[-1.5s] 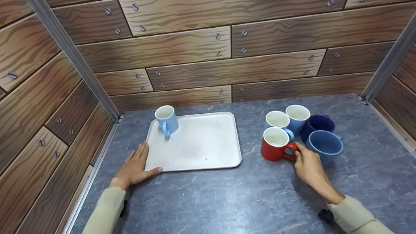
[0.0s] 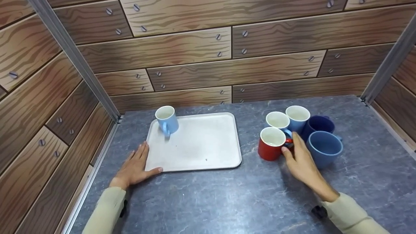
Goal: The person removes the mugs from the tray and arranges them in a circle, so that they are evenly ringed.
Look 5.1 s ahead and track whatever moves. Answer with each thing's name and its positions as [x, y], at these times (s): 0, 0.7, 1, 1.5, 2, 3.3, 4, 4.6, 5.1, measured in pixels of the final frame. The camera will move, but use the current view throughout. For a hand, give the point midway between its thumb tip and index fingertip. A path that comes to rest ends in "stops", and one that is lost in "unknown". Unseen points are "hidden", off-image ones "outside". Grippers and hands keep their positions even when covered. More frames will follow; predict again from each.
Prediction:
light blue mug with white inside: [167, 120] [167, 120] [167, 120] [167, 120] [167, 119] [167, 121] [189, 125] [198, 132] [209, 136]
right hand: [292, 142] [241, 135] [205, 130] [177, 131] [171, 134] [178, 134] [201, 138] [215, 144] [228, 150]

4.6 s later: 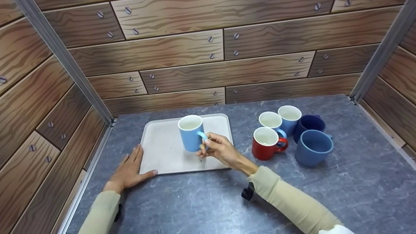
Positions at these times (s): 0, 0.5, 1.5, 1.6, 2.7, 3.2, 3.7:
light blue mug with white inside: [192, 133] [204, 137] [251, 149] [256, 151] [290, 158] stops
right hand: [210, 145] [222, 150] [277, 166] [283, 168] [314, 172] [312, 172] [308, 171]

